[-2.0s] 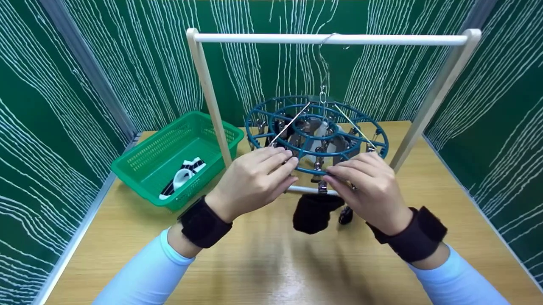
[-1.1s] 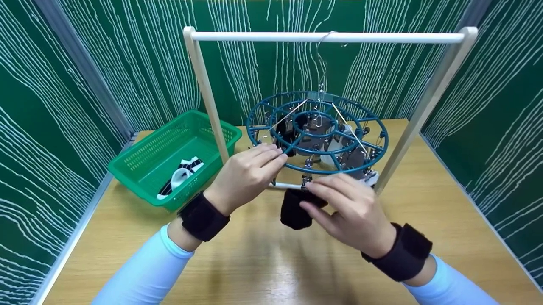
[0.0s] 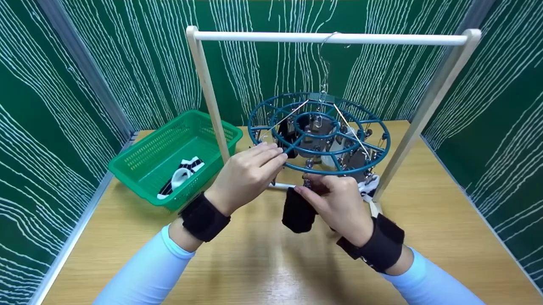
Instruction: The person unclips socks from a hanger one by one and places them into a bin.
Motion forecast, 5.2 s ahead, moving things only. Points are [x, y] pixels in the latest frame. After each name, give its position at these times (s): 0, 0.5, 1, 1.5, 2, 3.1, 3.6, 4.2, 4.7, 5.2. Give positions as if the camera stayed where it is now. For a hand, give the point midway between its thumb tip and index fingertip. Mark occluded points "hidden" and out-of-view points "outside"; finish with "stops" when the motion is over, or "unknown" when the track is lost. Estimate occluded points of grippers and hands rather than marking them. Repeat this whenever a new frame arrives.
black sock: [299, 210] [299, 210] [299, 210] [297, 206] [295, 208] [284, 210] [254, 201] [222, 181] [199, 158] [190, 145]
left hand: [295, 157] [292, 168] [296, 192] [301, 198] [311, 206] [297, 203] [266, 187] [237, 167] [210, 143] [197, 131]

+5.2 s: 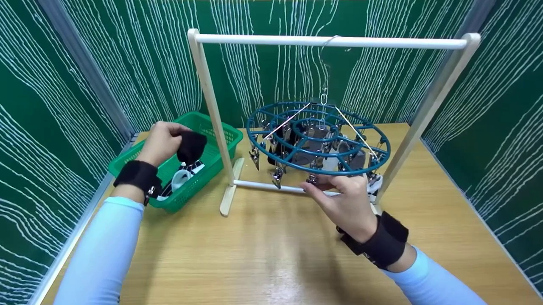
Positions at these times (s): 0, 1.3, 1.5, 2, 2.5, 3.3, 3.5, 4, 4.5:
black sock: [191, 147] [198, 163] [201, 164] [190, 170] stops
left hand: [198, 133] [199, 165] [202, 170] [201, 156] [196, 134] [217, 123] [234, 126] [276, 145] [308, 163]

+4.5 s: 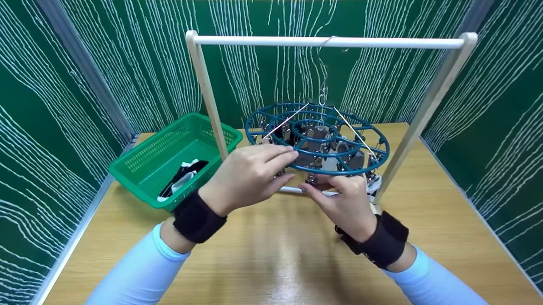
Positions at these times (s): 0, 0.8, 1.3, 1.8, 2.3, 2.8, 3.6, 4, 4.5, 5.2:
left hand: [306, 163] [297, 155] [291, 153] [285, 151] [280, 150] [274, 147] [285, 152] [301, 162] [293, 157] [292, 158]
right hand: [315, 179] [310, 188] [313, 195] [354, 170] [381, 159] [376, 161] [366, 168] [354, 173] [346, 173] [335, 194]

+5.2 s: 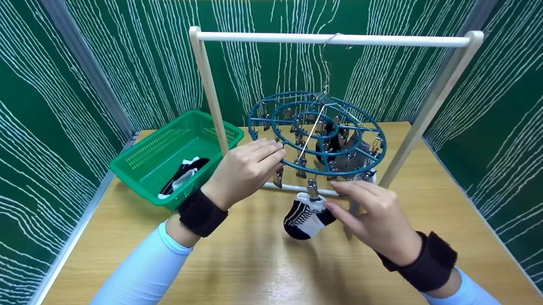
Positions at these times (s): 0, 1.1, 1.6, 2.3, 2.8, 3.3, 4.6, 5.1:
black and white patterned sock: [307, 217] [307, 217] [307, 217] [303, 210] [303, 210] [299, 213] [282, 208] [262, 197]
left hand: [295, 155] [295, 157] [291, 177] [303, 202] [316, 204] [313, 205] [290, 192] [269, 181]
right hand: [338, 192] [316, 182] [317, 181] [316, 179] [316, 179] [317, 180] [322, 179] [322, 180]

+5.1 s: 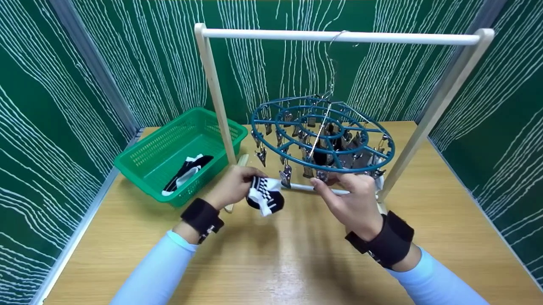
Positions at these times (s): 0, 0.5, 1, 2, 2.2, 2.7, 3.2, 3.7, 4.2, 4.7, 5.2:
black and white patterned sock: [266, 196] [239, 176] [208, 158] [178, 143] [182, 141] [196, 156] [202, 160] [191, 166] stops
left hand: [273, 179] [247, 160] [213, 142] [183, 131] [179, 140] [192, 155] [202, 171] [203, 157] [202, 133] [230, 127] [270, 134]

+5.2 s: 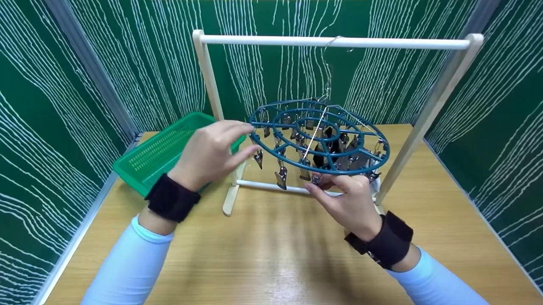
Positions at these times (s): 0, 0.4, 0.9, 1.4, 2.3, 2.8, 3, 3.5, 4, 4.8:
left hand: [267, 138] [299, 160] [297, 156] [288, 151] [273, 141] [267, 135] [266, 135] [306, 170] [301, 162] [297, 159]
right hand: [321, 182] [320, 182] [317, 182] [317, 187] [355, 173] [342, 179] [336, 179] [326, 178] [325, 181] [324, 190]

